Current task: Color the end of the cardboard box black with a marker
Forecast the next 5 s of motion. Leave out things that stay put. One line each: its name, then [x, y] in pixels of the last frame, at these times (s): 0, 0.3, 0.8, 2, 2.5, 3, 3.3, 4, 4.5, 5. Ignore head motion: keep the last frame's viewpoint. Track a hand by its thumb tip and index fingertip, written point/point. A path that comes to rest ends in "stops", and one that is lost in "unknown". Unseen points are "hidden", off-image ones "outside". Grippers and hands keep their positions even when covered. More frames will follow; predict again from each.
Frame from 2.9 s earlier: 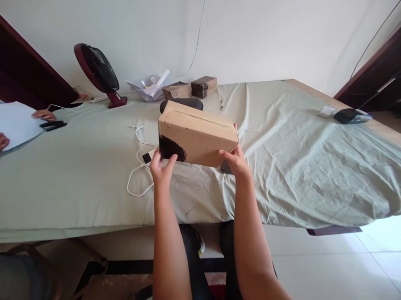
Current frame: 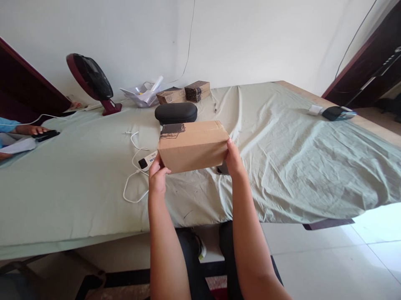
cardboard box with blackened corner: [193, 147] [194, 145] [197, 146] [170, 150] [173, 153] [177, 155] [172, 156] [169, 160] [178, 161] [179, 162]
black marker: [208, 149] [208, 149] [208, 149] [208, 149] [209, 147] [196, 144] [195, 146] [199, 133] [203, 141] [212, 135]
left hand: [171, 166]/[167, 150] [177, 164]/[169, 148] [177, 162]/[167, 148] [168, 159]/[127, 146] [164, 162]/[134, 146] [167, 163]/[139, 144] [158, 164]/[132, 147] [152, 166]/[129, 146] [161, 164]/[144, 144] [160, 164]/[145, 144]
right hand: [228, 137]/[220, 127] [221, 147]/[223, 130] [216, 143]/[226, 126] [202, 161]/[203, 151] [215, 152]/[212, 150] [209, 147]/[206, 143] [203, 151]/[202, 149] [202, 139]/[199, 145] [205, 147]/[208, 153] [211, 138]/[209, 140]

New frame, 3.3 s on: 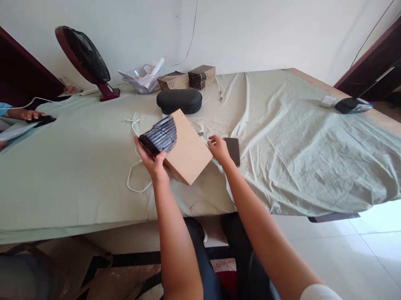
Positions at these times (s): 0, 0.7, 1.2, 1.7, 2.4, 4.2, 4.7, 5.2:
cardboard box with blackened corner: [177, 146] [174, 150] [184, 151] [185, 152] [187, 152] [178, 129] [186, 126] [196, 133]
black marker: [202, 136] [210, 122] [213, 130] [225, 122] [210, 159] [194, 168] [204, 156] [238, 132]
left hand: [163, 154]/[134, 135] [157, 155]/[132, 134] [166, 153]/[148, 132] [166, 154]/[149, 132] [177, 157]/[156, 128] [184, 144]/[158, 129] [195, 150]/[166, 129] [202, 166]/[171, 130]
right hand: [209, 142]/[207, 139] [208, 129]/[205, 135] [212, 137]/[214, 143] [219, 128]/[216, 130] [190, 147]/[194, 152] [179, 153]/[180, 156] [185, 139]/[188, 138] [218, 126]/[218, 129]

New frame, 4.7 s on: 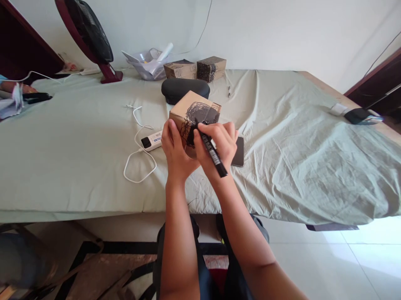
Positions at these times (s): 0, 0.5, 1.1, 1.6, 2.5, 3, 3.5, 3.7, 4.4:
cardboard box with blackened corner: [195, 118] [204, 127] [203, 132] [203, 134] [201, 135] [202, 135] [201, 134] [207, 135] [200, 136]
black marker: [212, 152] [252, 130] [259, 129] [263, 129] [250, 134] [254, 134] [251, 134] [264, 134] [273, 132]
left hand: [201, 145]/[173, 119] [206, 163]/[179, 121] [198, 167]/[177, 121] [197, 170]/[173, 123] [198, 170]/[173, 121] [199, 170]/[173, 121] [198, 172]/[173, 122] [202, 171]/[179, 123] [198, 169]/[169, 121]
right hand: [193, 132]/[197, 131] [229, 122]/[229, 125] [231, 120]/[235, 127] [231, 122]/[239, 132] [221, 126]/[226, 128] [226, 124]/[228, 130] [224, 123]/[227, 129] [234, 124]/[238, 131] [240, 126]/[244, 136]

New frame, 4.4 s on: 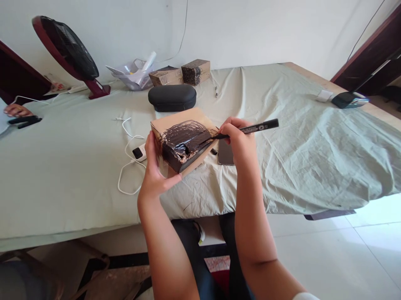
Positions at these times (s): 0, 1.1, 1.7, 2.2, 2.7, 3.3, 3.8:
cardboard box with blackened corner: [184, 142] [171, 136] [173, 135] [160, 130] [163, 130] [167, 130] [167, 129]
black marker: [251, 129] [203, 168] [187, 178] [174, 172] [191, 168] [223, 155] [225, 160]
left hand: [187, 174]/[150, 131] [180, 163]/[139, 134] [175, 158]/[141, 134] [167, 148]/[136, 133] unknown
right hand: [220, 127]/[225, 136] [183, 153]/[184, 155] [172, 164]/[170, 168] [169, 154]/[170, 159] [161, 148]/[168, 149] [222, 153]/[220, 148] [224, 160]/[220, 156]

